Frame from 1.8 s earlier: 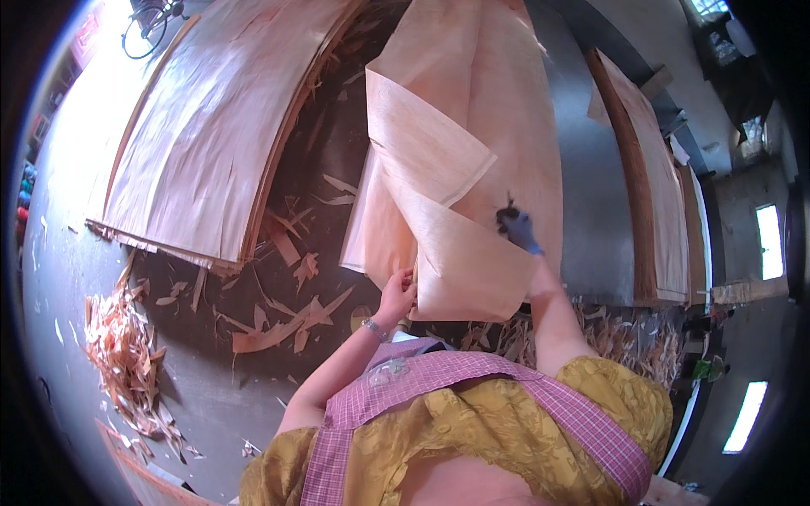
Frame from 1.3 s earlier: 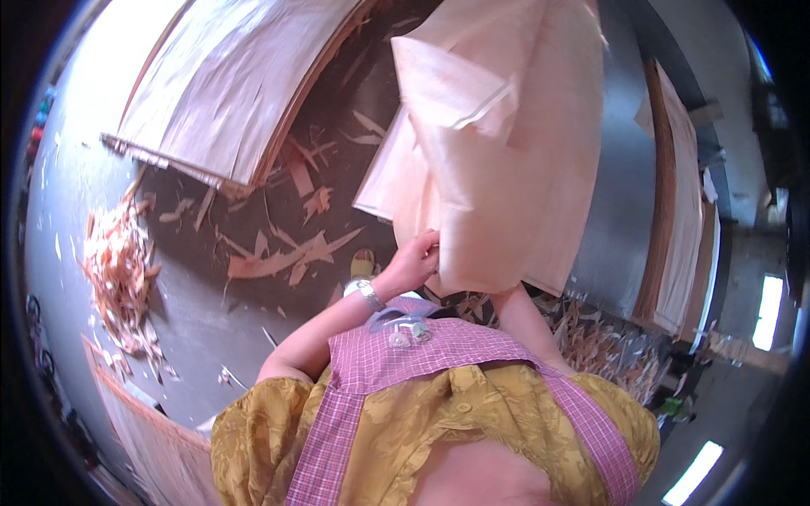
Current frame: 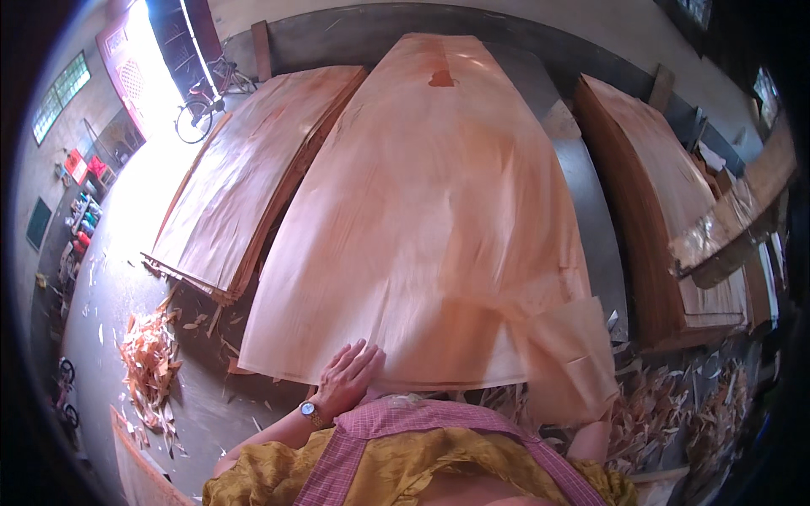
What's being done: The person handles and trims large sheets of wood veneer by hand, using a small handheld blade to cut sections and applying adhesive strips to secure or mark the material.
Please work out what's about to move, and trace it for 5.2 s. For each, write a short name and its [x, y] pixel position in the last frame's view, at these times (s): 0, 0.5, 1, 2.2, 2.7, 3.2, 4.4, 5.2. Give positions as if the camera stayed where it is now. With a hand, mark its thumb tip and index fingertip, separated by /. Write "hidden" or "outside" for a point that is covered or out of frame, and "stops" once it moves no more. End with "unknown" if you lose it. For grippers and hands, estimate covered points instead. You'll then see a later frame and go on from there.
large veneer sheet with a hole: [418, 215] [456, 181] [512, 190] [526, 165] [623, 162] [606, 166] [551, 138] [550, 133]
veneer patch piece: [563, 354] [562, 301] [568, 283] [534, 259] [597, 234] [599, 220] stops
small utility knife: hidden [595, 289] [615, 306] [630, 302] [651, 285] [639, 224] [587, 131] [601, 143]
thin bamboo stick: hidden hidden hidden hidden hidden [602, 187] [579, 132] [599, 114]
left hand: [368, 373]/[379, 352] [446, 310]/[456, 295] [491, 316]/[496, 297] [532, 214]/[514, 208] [634, 197]/[630, 195] [644, 252]/[639, 250] [584, 160]/[578, 157] [604, 148]/[600, 149]
right hand: [585, 340]/[583, 340] [582, 293]/[589, 288] [610, 303]/[617, 295] [628, 304]/[623, 302] [652, 285]/[647, 287] [641, 226]/[636, 227] [578, 122]/[579, 124] [596, 139]/[591, 142]

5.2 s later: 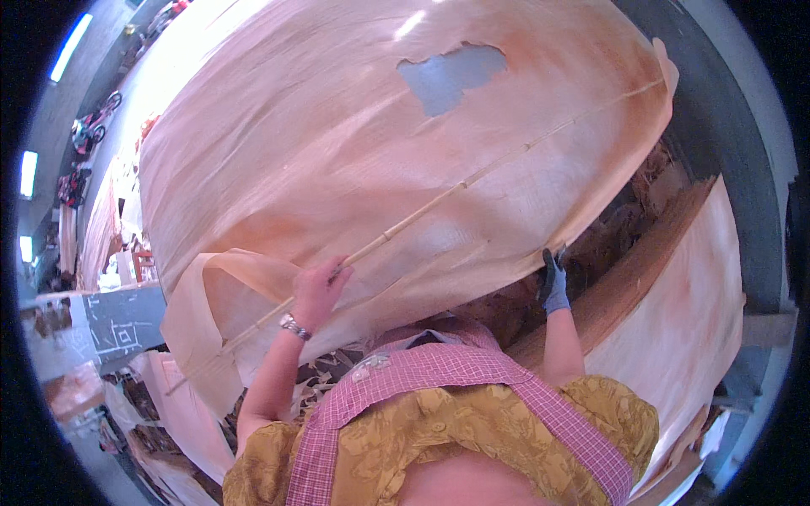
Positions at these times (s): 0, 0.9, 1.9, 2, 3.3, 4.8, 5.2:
large veneer sheet with a hole: [392, 158] [345, 145] stops
veneer patch piece: [215, 297] [215, 297] [260, 228] [267, 225] [471, 63] [450, 89] [461, 101]
small utility knife: [552, 266] [507, 235] [439, 51] [454, 41] [614, 41] [378, 138] [444, 150]
thin bamboo stick: [418, 215] [206, 102] stops
left hand: [346, 271]/[342, 262] [239, 171]/[211, 157] [287, 346]/[300, 318] [287, 344]/[299, 320] [445, 141]/[443, 149] [362, 137]/[351, 132] [371, 132]/[341, 137]
right hand: [544, 251]/[544, 245] [503, 228]/[502, 225] [432, 61]/[424, 51] [449, 55]/[440, 44] [623, 42]/[616, 32] [394, 147]/[391, 137] [463, 149]/[459, 142]

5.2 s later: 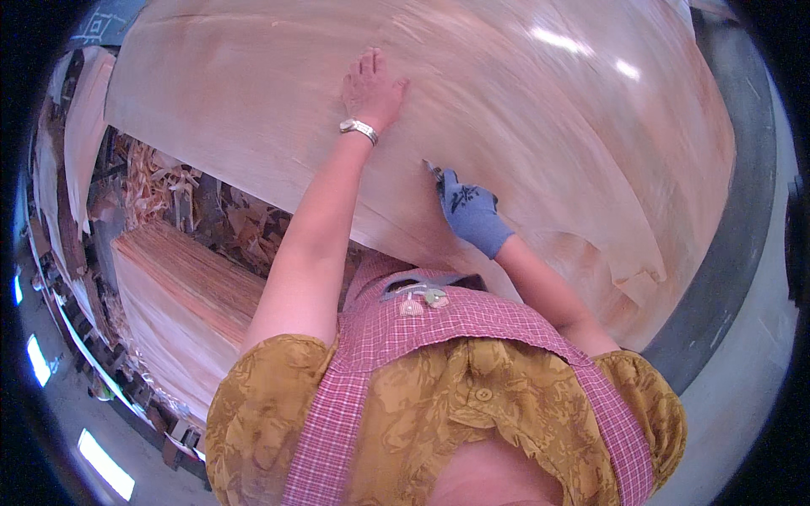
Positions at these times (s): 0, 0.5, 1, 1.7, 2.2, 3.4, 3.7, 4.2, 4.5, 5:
veneer patch piece: [506, 158] [509, 164] [519, 157] [506, 132] [493, 143] [504, 139] [482, 130] [484, 136] [484, 129] [489, 130]
small utility knife: [434, 172] [505, 211] [636, 201] [416, 50] [588, 197] [674, 3] outside [512, 121] [505, 112] [519, 118]
small veneer offcut: hidden hidden hidden hidden hidden [638, 51] outside outside stops
long narrow veneer strip: hidden hidden hidden hidden hidden hidden outside [416, 0] outside outside
wide curled veneer strip: hidden hidden hidden hidden hidden hidden hidden hidden [355, 103] [233, 1]
left hand: [408, 81]/[383, 53] [433, 107]/[425, 75] [433, 111]/[424, 78] [420, 85]/[411, 34] [392, 83]/[399, 39] [410, 81]/[396, 27] [420, 85]/[394, 28] [401, 38]/[384, 28] [329, 4]/[317, 5] unknown
right hand: [446, 192]/[454, 182] [524, 221]/[521, 215] [629, 197]/[628, 193] [431, 57]/[433, 54] [591, 207]/[595, 202] outside outside [515, 131]/[522, 116] [511, 125]/[517, 111] [523, 130]/[526, 113]

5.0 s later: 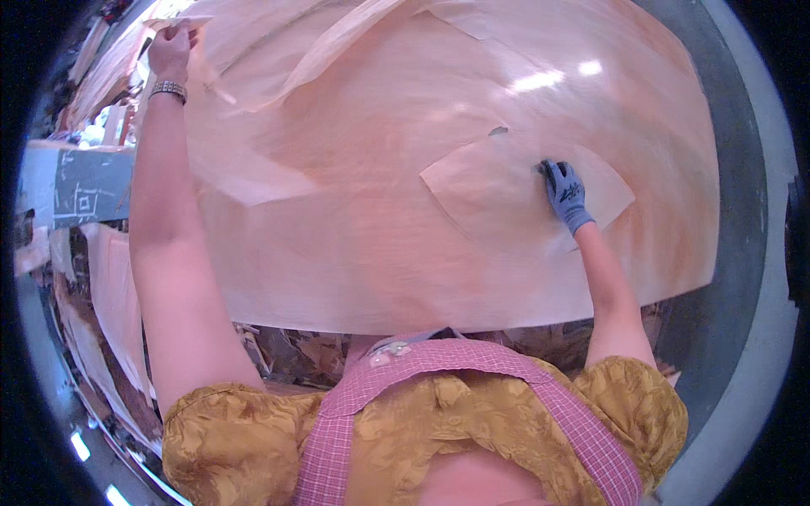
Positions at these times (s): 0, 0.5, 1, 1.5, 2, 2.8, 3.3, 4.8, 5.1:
small utility knife: [544, 168] [552, 169] [496, 136] [360, 147] [398, 184] [531, 103] [523, 138] [446, 127] [530, 125]
wide curled veneer strip: [247, 158] [244, 97] [258, 160] [333, 201] [359, 204] [450, 56] [448, 109] [425, 96] [440, 100]
left hand: [194, 17]/[192, 23] [247, 120]/[226, 113] [259, 184]/[256, 187] [302, 188]/[300, 188] [321, 161]/[325, 165] [440, 53]/[445, 55] [440, 137]/[436, 143] [463, 140]/[406, 120] [461, 138]/[408, 120]
right hand: [551, 177]/[547, 162] [554, 177]/[553, 165] [491, 153]/[486, 144] [346, 166]/[344, 171] [396, 206]/[392, 207] [551, 101]/[545, 87] [525, 146]/[528, 135] [467, 119]/[462, 118] [544, 127]/[542, 122]

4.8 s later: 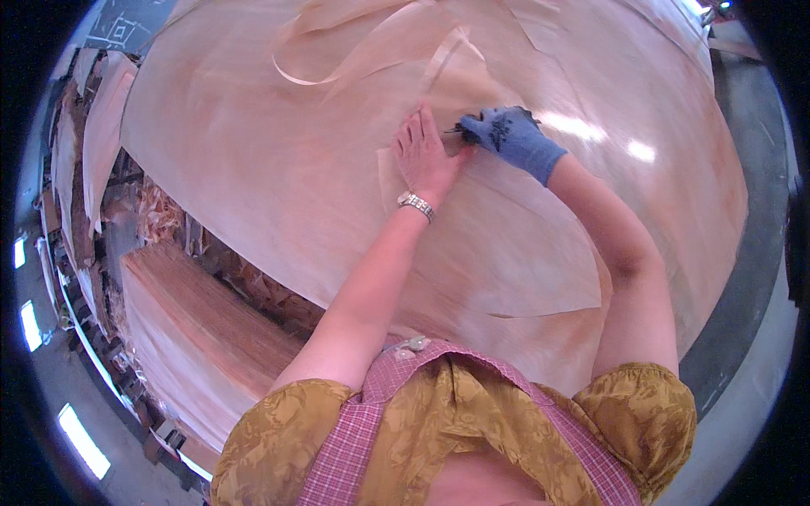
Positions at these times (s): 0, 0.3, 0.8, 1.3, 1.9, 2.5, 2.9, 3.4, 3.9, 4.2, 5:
small utility knife: [461, 129] [547, 174] [573, 179] [536, 134] [629, 189] [455, 165] [244, 120] hidden hidden [66, 99] [106, 186]
wide curled veneer strip: [456, 89] [468, 100] [463, 96] [460, 83] [289, 23] [245, 74] stops
white adhesive tape strip: hidden hidden hidden hidden hidden hidden hidden [67, 76] [90, 98] [82, 100] [128, 238]
left hand: [468, 151]/[422, 102] [467, 149]/[423, 104] [460, 142]/[418, 96] [475, 129]/[480, 91] [307, 67]/[299, 39] [103, 95]/[109, 92] unknown
right hand: [485, 134]/[482, 129] [559, 184]/[561, 178] [577, 190]/[580, 182] [523, 139]/[519, 143] [620, 187]/[615, 188] [459, 135]/[447, 144] [234, 111]/[243, 126] unknown

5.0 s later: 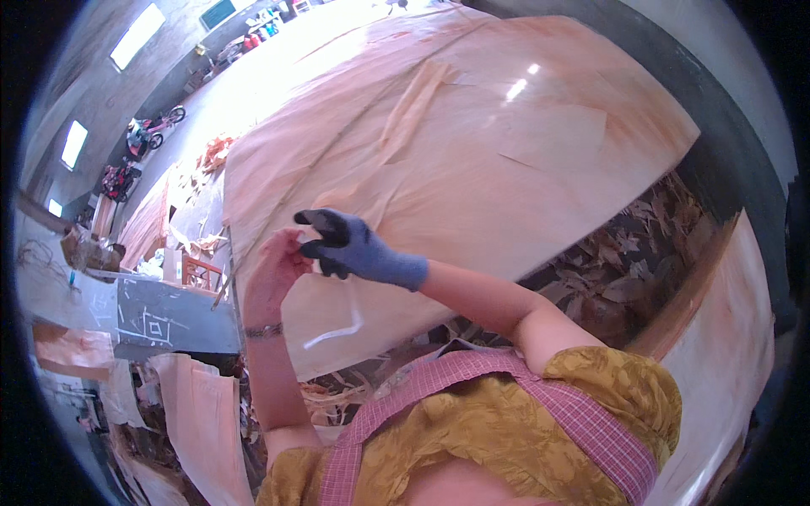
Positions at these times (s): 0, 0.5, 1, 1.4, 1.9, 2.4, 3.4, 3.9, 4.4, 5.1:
small utility knife: [323, 225] [531, 176] [541, 151] [535, 154] [546, 125] [581, 115] [621, 118] [627, 131] [621, 137] [610, 164]
white adhesive tape strip: [348, 316] [514, 209] [534, 181] [536, 177] [541, 169] [570, 156] [609, 142] [613, 132] [622, 156] [599, 165]
left hand: [277, 230]/[298, 231] [485, 147]/[480, 153] [494, 136]/[488, 136] [509, 154]/[506, 143] [536, 135]/[534, 119] [577, 121]/[577, 106] [592, 122]/[590, 122] [602, 119]/[597, 121] [612, 141]/[608, 130] [603, 177]/[601, 161]
right hand: [305, 250]/[298, 221] [518, 181]/[511, 186] [534, 156]/[532, 159] [535, 154]/[537, 155] [539, 129]/[538, 134] [574, 119]/[580, 123] [614, 120]/[611, 124] [619, 131]/[616, 137] [619, 143]/[620, 147] [607, 169]/[605, 171]

